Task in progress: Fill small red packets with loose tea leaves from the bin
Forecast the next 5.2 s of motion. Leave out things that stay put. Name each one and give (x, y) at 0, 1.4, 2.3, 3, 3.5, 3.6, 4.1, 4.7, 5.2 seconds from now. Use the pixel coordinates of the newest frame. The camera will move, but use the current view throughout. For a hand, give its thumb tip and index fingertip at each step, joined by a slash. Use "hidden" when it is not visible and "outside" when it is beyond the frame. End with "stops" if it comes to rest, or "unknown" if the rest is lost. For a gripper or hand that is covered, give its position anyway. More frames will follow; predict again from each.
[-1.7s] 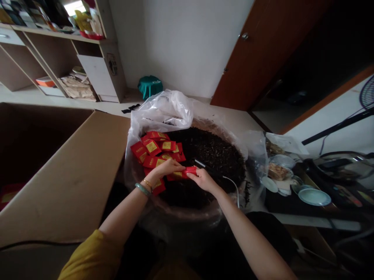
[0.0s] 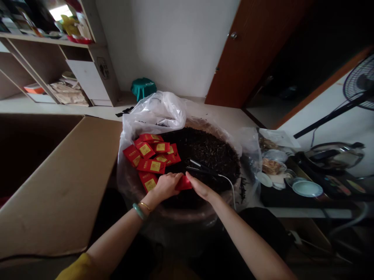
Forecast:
red tea packet: (183, 184) (175, 169) (172, 163) (173, 164) (174, 166) (173, 165) (174, 165) (173, 165) (174, 170)
left hand: (176, 190)/(181, 175) (176, 175)/(175, 165) (175, 169)/(171, 160) (177, 171)/(174, 158) (179, 173)/(176, 160) (179, 172)/(175, 160) (180, 172)/(175, 160) (179, 172)/(175, 154) (177, 176)/(180, 165)
right hand: (187, 171)/(177, 183) (195, 184)/(181, 168) (172, 184)/(174, 168) (183, 179)/(179, 174) (180, 155)/(180, 151) (179, 155)/(177, 149) (184, 154)/(177, 152) (177, 186)/(177, 172) (193, 174)/(189, 171)

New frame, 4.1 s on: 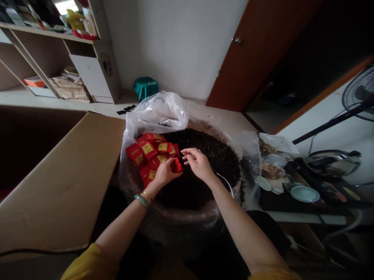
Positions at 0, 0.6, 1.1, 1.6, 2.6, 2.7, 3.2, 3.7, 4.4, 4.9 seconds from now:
red tea packet: (176, 166) (175, 165) (176, 170) (175, 167) (183, 176) (184, 176) (183, 174) (184, 171) (180, 176) (180, 177)
left hand: (181, 172)/(177, 161) (181, 173)/(177, 154) (178, 176)/(182, 165) (180, 174)/(181, 159) (187, 177)/(186, 171) (188, 175)/(187, 170) (187, 171)/(186, 166) (187, 170)/(186, 166) (184, 165)/(182, 167) (185, 167)/(183, 168)
right hand: (187, 154)/(180, 152) (177, 186)/(178, 172) (194, 175)/(190, 172) (186, 161)/(180, 153) (189, 168)/(182, 153) (189, 166)/(183, 152) (185, 164)/(186, 164) (201, 153)/(201, 157) (194, 163)/(194, 163) (187, 170)/(188, 168)

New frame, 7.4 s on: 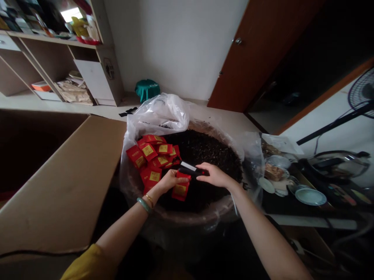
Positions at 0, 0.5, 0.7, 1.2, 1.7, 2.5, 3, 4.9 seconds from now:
black handheld heat sealer with white cord: (195, 170) (191, 173) (192, 174) (192, 171) (191, 171) (200, 165) (211, 176) (211, 176)
left hand: (191, 182)/(189, 178) (190, 179)/(189, 173) (188, 173)/(187, 170) (191, 179)/(188, 173) (192, 182)/(188, 177) (188, 173)/(185, 170) (184, 167)/(183, 174) (189, 192)/(197, 185)
right hand: (197, 177)/(194, 167) (194, 177)/(189, 172) (194, 178)/(190, 172) (190, 176)/(188, 168) (190, 176)/(189, 169) (198, 170)/(198, 162) (187, 168)/(186, 167) (160, 176)/(158, 172)

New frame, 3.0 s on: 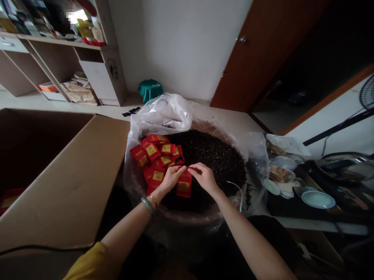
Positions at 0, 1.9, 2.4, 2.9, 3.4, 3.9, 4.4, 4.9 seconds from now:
red tea packet: hidden hidden hidden (176, 162) (183, 176) (185, 172) (190, 169) (192, 172)
left hand: (187, 166)/(186, 173) (193, 191)/(201, 185) (198, 193)/(204, 191) (181, 173)/(175, 158) (183, 169)/(185, 171) (184, 170)/(184, 173) (181, 167)/(183, 166) (184, 167)/(183, 166)
right hand: (191, 168)/(189, 167) (163, 175)/(160, 171) unknown

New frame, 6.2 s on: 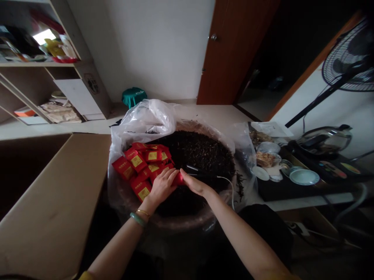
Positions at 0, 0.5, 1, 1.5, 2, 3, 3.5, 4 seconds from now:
red tea packet: (178, 178) (178, 168) (195, 158) (189, 158) (190, 160) (190, 161) (188, 161) (187, 159)
left hand: (173, 184)/(179, 171) (179, 174)/(177, 163) (197, 164)/(193, 153) (192, 162)/(188, 152) (193, 163)/(189, 153) (193, 165)/(191, 153) (194, 161)/(187, 150) (193, 160)/(187, 150)
right hand: (180, 168)/(170, 179) (200, 149)/(193, 155) (207, 165)/(203, 153) (211, 158)/(206, 154) (201, 155)/(198, 148) (198, 156)/(193, 150) (208, 149)/(201, 143) (208, 160)/(204, 161)

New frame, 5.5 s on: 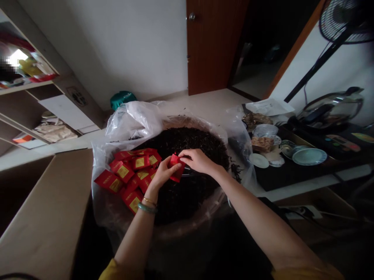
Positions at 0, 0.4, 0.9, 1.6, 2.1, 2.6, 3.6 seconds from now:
red tea packet: (176, 168) (170, 178) (165, 173) (168, 184) (169, 177) (167, 177) (162, 172)
left hand: (183, 165)/(181, 161) (173, 172)/(171, 168) (166, 166)/(164, 165) (172, 186)/(172, 174) (172, 182)/(172, 178) (165, 167)/(165, 168) (166, 169)/(167, 166)
right hand: (181, 159)/(176, 159) (174, 167)/(169, 166) (173, 159)/(171, 157) (169, 183)/(172, 183) (171, 177)/(169, 175) (171, 170)/(168, 168) (189, 177)/(183, 168)

